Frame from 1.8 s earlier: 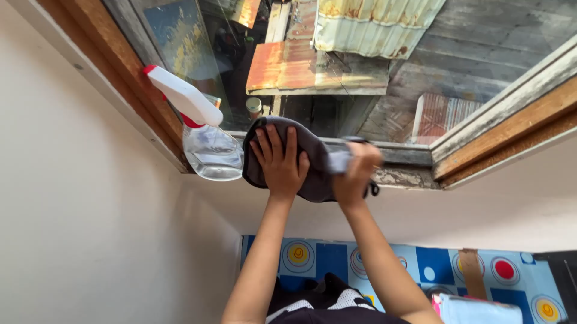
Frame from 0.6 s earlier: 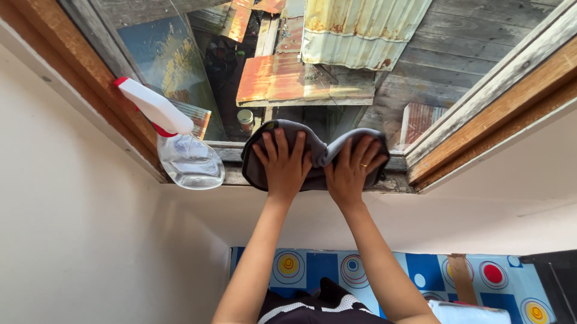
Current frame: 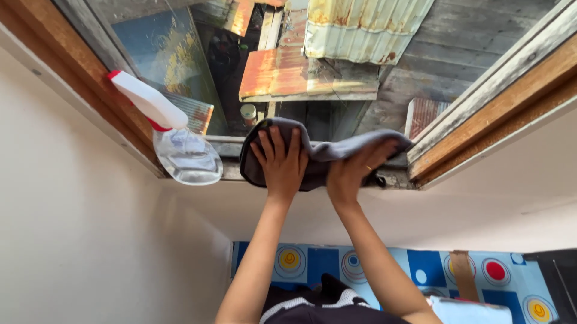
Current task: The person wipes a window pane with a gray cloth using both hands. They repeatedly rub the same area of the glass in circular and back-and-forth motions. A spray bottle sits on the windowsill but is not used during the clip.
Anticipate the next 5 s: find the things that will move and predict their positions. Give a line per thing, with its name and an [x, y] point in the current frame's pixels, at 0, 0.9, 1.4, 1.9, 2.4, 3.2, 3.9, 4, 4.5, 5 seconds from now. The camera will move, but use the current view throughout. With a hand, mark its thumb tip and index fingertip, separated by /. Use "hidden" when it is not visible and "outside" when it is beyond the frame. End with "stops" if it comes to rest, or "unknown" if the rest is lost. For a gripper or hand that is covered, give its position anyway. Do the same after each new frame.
gray cloth with black edging: [319, 160] [328, 159] [311, 152] [306, 153] [306, 155] [309, 148] [309, 151] [308, 158] [311, 149] [307, 148]
left hand: [305, 150]/[297, 127] [321, 159]/[307, 134] [290, 148]/[274, 122] [285, 153]/[267, 129] [286, 154]/[270, 129] [314, 128]/[277, 101] [314, 135]/[305, 113] [304, 148]/[301, 128] [323, 138]/[313, 115] [304, 127]/[273, 104]
right hand: [340, 148]/[380, 136] [333, 141]/[374, 116] [317, 139]/[357, 112] [317, 137]/[368, 118] [330, 140]/[375, 125] [326, 162]/[338, 140] [327, 162]/[337, 141] [327, 163]/[338, 141] [329, 163]/[338, 142] [324, 164]/[339, 141]

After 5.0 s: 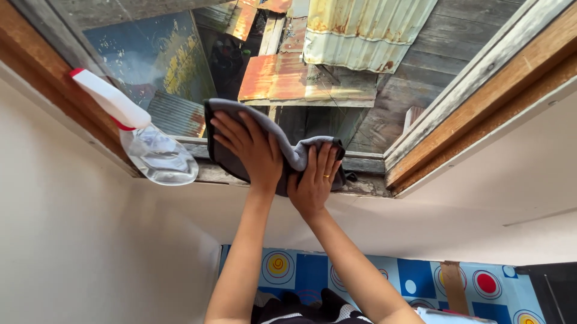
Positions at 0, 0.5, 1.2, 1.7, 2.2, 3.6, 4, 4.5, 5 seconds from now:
gray cloth with black edging: [279, 152] [280, 161] [279, 161] [289, 161] [291, 156] [285, 159] [285, 144] [291, 142] [305, 152]
left hand: [276, 131]/[244, 107] [275, 145]/[248, 125] [270, 144]/[247, 122] [288, 157]/[289, 140] [297, 146]/[290, 124] [285, 150]/[275, 128] [272, 123]/[246, 96] [263, 127]/[229, 105] [289, 140]/[269, 118]
right hand: [298, 169]/[312, 147] [297, 168]/[312, 147] [299, 164]/[331, 148] [303, 162]/[330, 146] [302, 163]/[329, 146] [299, 167]/[324, 148] [299, 138]/[339, 120] [322, 137]/[358, 119] [311, 154]/[350, 128]

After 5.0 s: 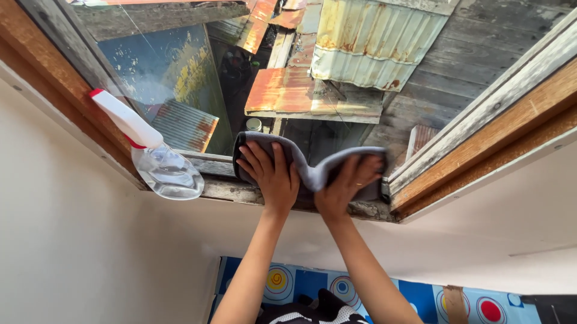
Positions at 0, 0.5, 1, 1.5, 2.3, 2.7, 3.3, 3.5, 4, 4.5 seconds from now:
gray cloth with black edging: [310, 175] [337, 174] [361, 163] [358, 156] [291, 173] [287, 168] [279, 172] [274, 175] [270, 172] [278, 166]
left hand: [295, 161]/[276, 140] [329, 166]/[320, 143] [342, 152]/[329, 125] [333, 142]/[315, 111] [278, 161]/[266, 138] [272, 168]/[265, 147] [267, 172]/[263, 151] [263, 171]/[262, 151] [257, 172]/[248, 148] [256, 174]/[247, 149]
right hand: [315, 176]/[356, 153] [339, 170]/[375, 150] [368, 156]/[416, 134] [384, 148]/[422, 128] [304, 173]/[325, 155] [288, 161]/[325, 137] [284, 155]/[310, 136] [285, 177]/[283, 155] [281, 167]/[289, 144] [282, 156]/[311, 131]

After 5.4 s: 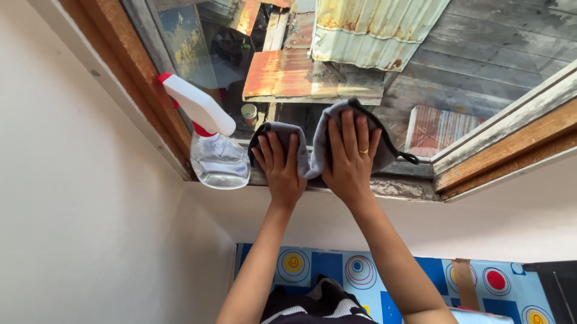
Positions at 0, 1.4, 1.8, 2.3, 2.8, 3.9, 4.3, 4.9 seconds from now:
gray cloth with black edging: [322, 151] [318, 150] [316, 154] [317, 163] [346, 150] [342, 151] [331, 163] [329, 163]
left hand: [304, 164]/[295, 134] [305, 163]/[296, 134] [301, 163]/[296, 134] [304, 163]/[294, 135] [353, 143]/[358, 121] [344, 145]/[349, 117] [314, 155]/[316, 134] [316, 155]/[300, 132]
right hand: [324, 148]/[329, 121] [326, 145]/[329, 121] [324, 155]/[329, 132] [329, 167]/[337, 146] [358, 164]/[353, 163] [343, 160]/[388, 147] [343, 158]/[385, 149] [342, 161]/[384, 148]

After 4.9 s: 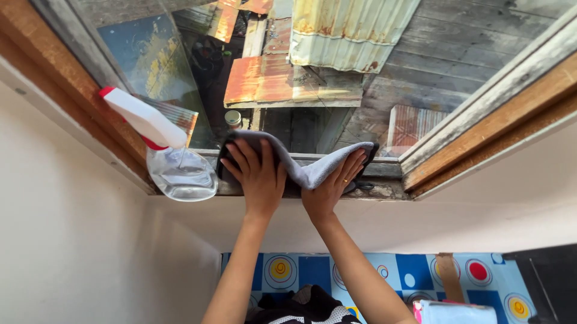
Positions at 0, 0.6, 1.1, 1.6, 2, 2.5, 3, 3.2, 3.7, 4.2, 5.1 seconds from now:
gray cloth with black edging: [296, 169] [292, 167] [295, 170] [302, 165] [298, 158] [293, 160] [293, 162] [300, 153] [298, 151] [300, 150] [304, 143]
left hand: [283, 162]/[266, 139] [279, 153]/[263, 132] [284, 166]/[281, 144] [299, 165]/[304, 142] [296, 147]/[295, 119] [285, 146]/[269, 117] [284, 153]/[271, 125] [311, 150]/[298, 119] [315, 140]/[289, 111] [311, 144]/[298, 111] [315, 137]/[311, 102]
right hand: [309, 166]/[348, 152] [300, 169]/[338, 151] [306, 172]/[333, 152] [300, 174]/[331, 154] [309, 176]/[329, 151] [308, 174]/[328, 152] [309, 172]/[329, 151] [308, 173]/[329, 151] [311, 173]/[329, 151] [313, 173]/[328, 152] [311, 177]/[328, 153]

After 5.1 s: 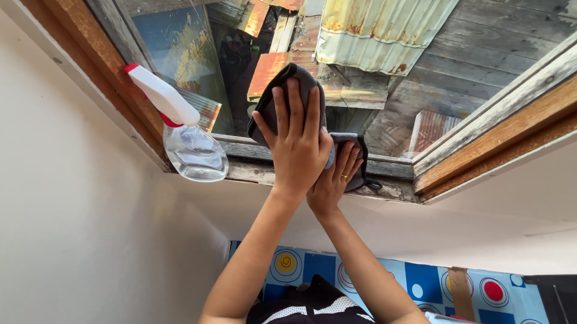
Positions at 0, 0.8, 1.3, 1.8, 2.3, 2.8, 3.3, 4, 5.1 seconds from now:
gray cloth with black edging: [309, 131] [304, 155] [298, 160] [311, 159] [306, 126] [338, 57] [340, 37] [345, 24] [342, 17]
left hand: [319, 126]/[317, 90] [305, 153]/[301, 127] [287, 157]/[284, 130] [293, 151]/[280, 129] [284, 108]/[236, 81] [306, 37]/outside [298, 19]/outside outside outside
right hand: [315, 167]/[334, 145] [309, 162]/[334, 145] [309, 161]/[336, 143] [342, 150]/[381, 136] [316, 122]/[395, 102] [345, 58]/[460, 32] [375, 29]/outside [358, 25]/outside [354, 20]/outside

